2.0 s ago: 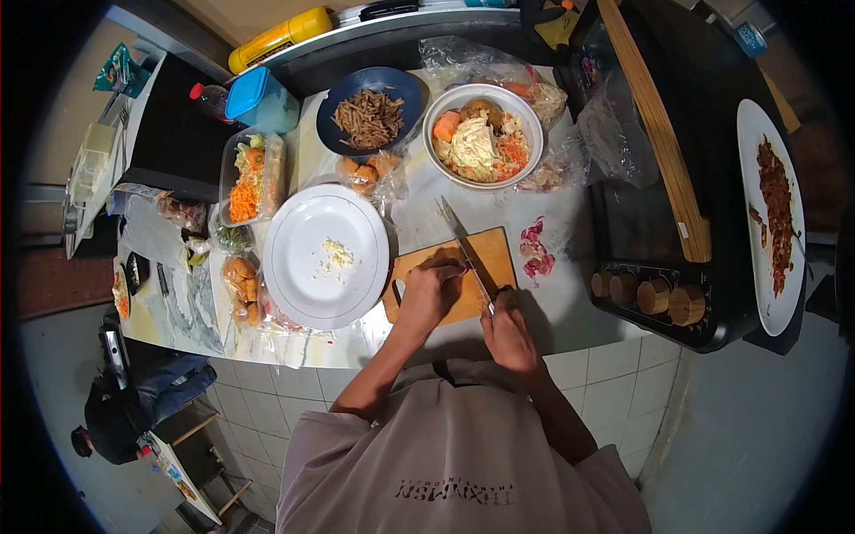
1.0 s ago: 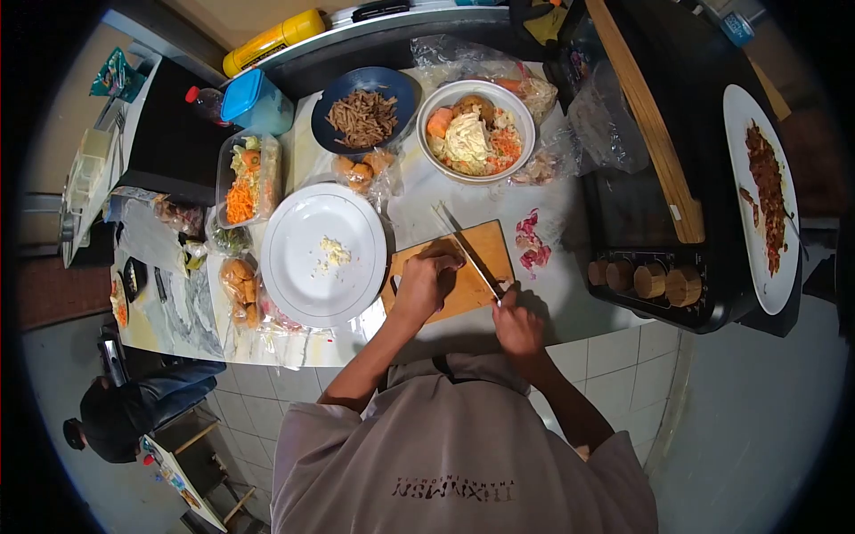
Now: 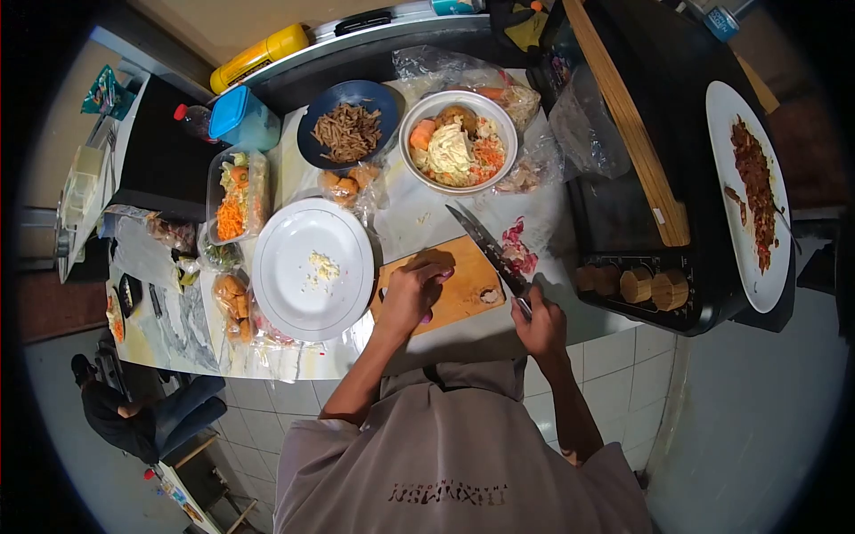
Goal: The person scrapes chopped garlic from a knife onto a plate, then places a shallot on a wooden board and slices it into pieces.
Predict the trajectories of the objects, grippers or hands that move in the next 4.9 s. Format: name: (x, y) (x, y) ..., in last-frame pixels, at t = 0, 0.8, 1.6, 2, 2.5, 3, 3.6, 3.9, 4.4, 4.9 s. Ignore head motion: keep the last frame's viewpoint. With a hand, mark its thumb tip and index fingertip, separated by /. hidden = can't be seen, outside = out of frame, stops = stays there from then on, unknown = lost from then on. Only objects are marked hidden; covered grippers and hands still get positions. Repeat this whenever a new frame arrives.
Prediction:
kitchen knife: (496, 259) (497, 269) (480, 264) (463, 264) (458, 263) stops
left hand: (436, 281)/(446, 269) (512, 284)/(500, 248) (439, 266)/(438, 259) (439, 280)/(446, 269) (436, 278)/(448, 268) (436, 282)/(448, 269) stops
right hand: (514, 300)/(526, 295) (506, 305)/(522, 301) (493, 311)/(502, 310) (477, 308)/(488, 303) (468, 311)/(485, 298) (466, 308)/(479, 306) (461, 308)/(475, 310) (463, 308)/(481, 308) stops

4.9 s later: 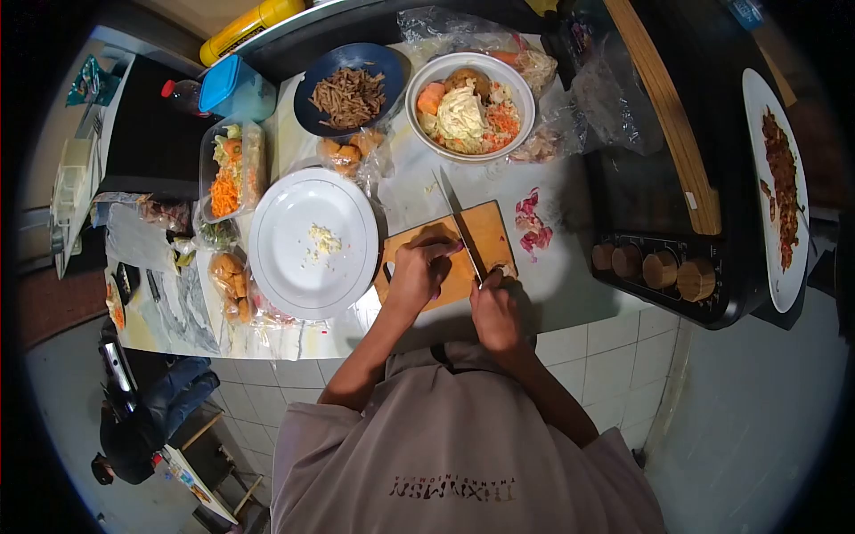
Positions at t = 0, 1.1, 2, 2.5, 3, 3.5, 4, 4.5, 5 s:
right hand: (471, 282)/(491, 279) (472, 286)/(487, 287) (487, 288)/(499, 284) (477, 286)/(495, 285) (467, 287)/(480, 294) (479, 283)/(498, 283) (471, 291)/(485, 294) (465, 287)/(481, 292) (477, 280)/(495, 282)

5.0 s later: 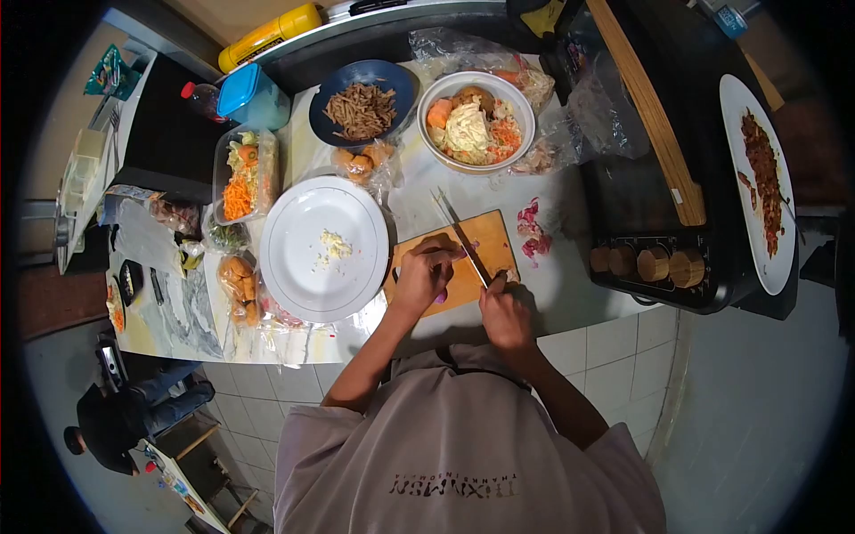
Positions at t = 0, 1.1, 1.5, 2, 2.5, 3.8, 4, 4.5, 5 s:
right hand: (482, 285)/(498, 287) (471, 287)/(485, 292) (471, 287)/(484, 293) (483, 282)/(499, 286) (471, 284)/(480, 289) (481, 282)/(495, 285) (484, 281)/(497, 286) (481, 286)/(495, 290) (491, 287)/(503, 284)

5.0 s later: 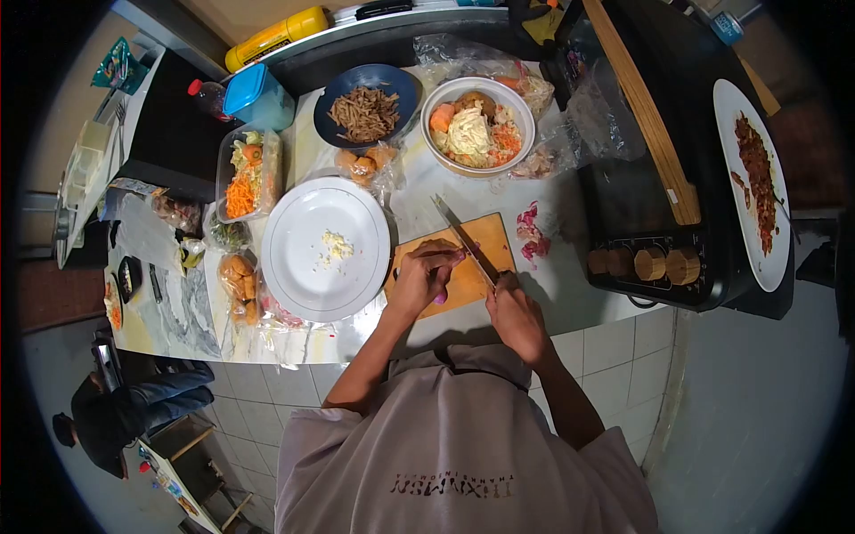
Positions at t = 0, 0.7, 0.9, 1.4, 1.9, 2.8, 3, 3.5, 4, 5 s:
left hand: (447, 264)/(458, 253) (446, 269)/(455, 259) (445, 269)/(455, 256) (445, 268)/(456, 256) (446, 269)/(459, 253) (446, 271)/(442, 273) (448, 270)/(446, 272) (447, 270)/(453, 262) stops
right hand: (490, 288)/(503, 286) (483, 306)/(482, 302) (467, 294)/(477, 297) (469, 292)/(482, 296) (472, 289)/(485, 296) (471, 285)/(483, 291) (469, 286)/(481, 290) (469, 284)/(479, 292) (466, 285)/(477, 291) (480, 293)/(495, 298)

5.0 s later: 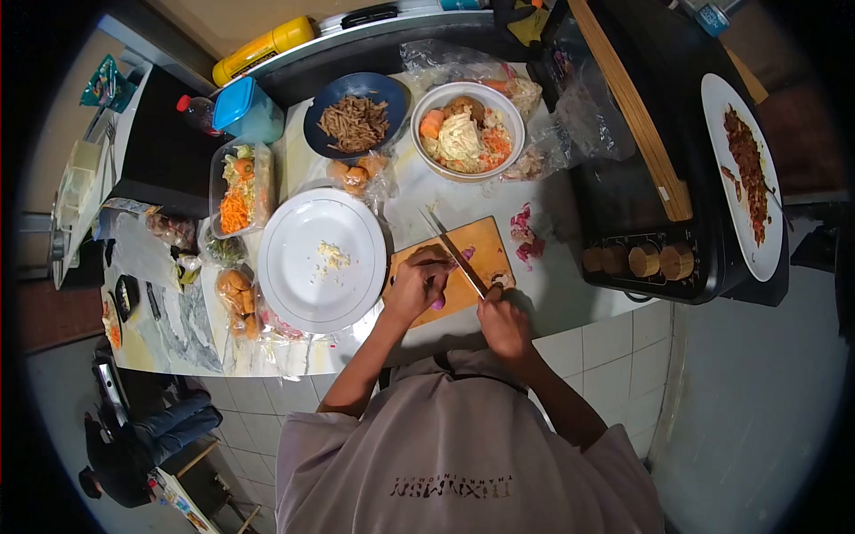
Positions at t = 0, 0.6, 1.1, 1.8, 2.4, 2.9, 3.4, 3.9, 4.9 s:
left hand: (442, 272)/(452, 262) (442, 271)/(453, 261) (451, 273)/(450, 261) (451, 269)/(449, 259) (441, 264)/(443, 246) (429, 253)/(429, 240) (441, 262)/(446, 250) (439, 264)/(450, 254) (436, 266)/(451, 255)
right hand: (477, 297)/(492, 300) (490, 297)/(504, 298) (494, 292)/(506, 290) (495, 295)/(504, 296) (481, 301)/(491, 301) (483, 304)/(492, 301) (490, 304)/(498, 303) (483, 304)/(493, 302) (480, 300)/(498, 300)

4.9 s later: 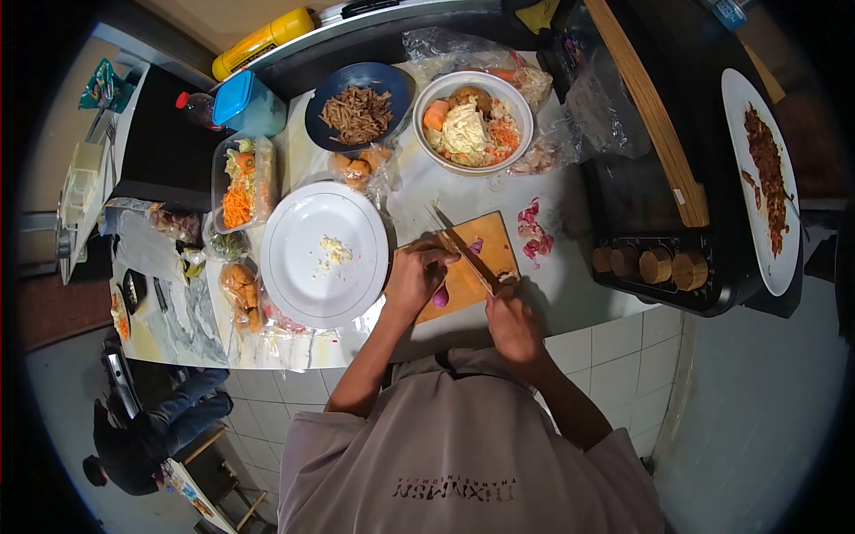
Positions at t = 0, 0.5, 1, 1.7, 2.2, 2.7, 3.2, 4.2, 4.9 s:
right hand: (484, 298)/(503, 298) (481, 300)/(493, 297) (478, 297)/(490, 301) (471, 293)/(479, 297) (474, 297)/(481, 300) (473, 288)/(478, 295) (478, 291)/(490, 293) (487, 299)/(502, 295) (475, 302)/(495, 288)

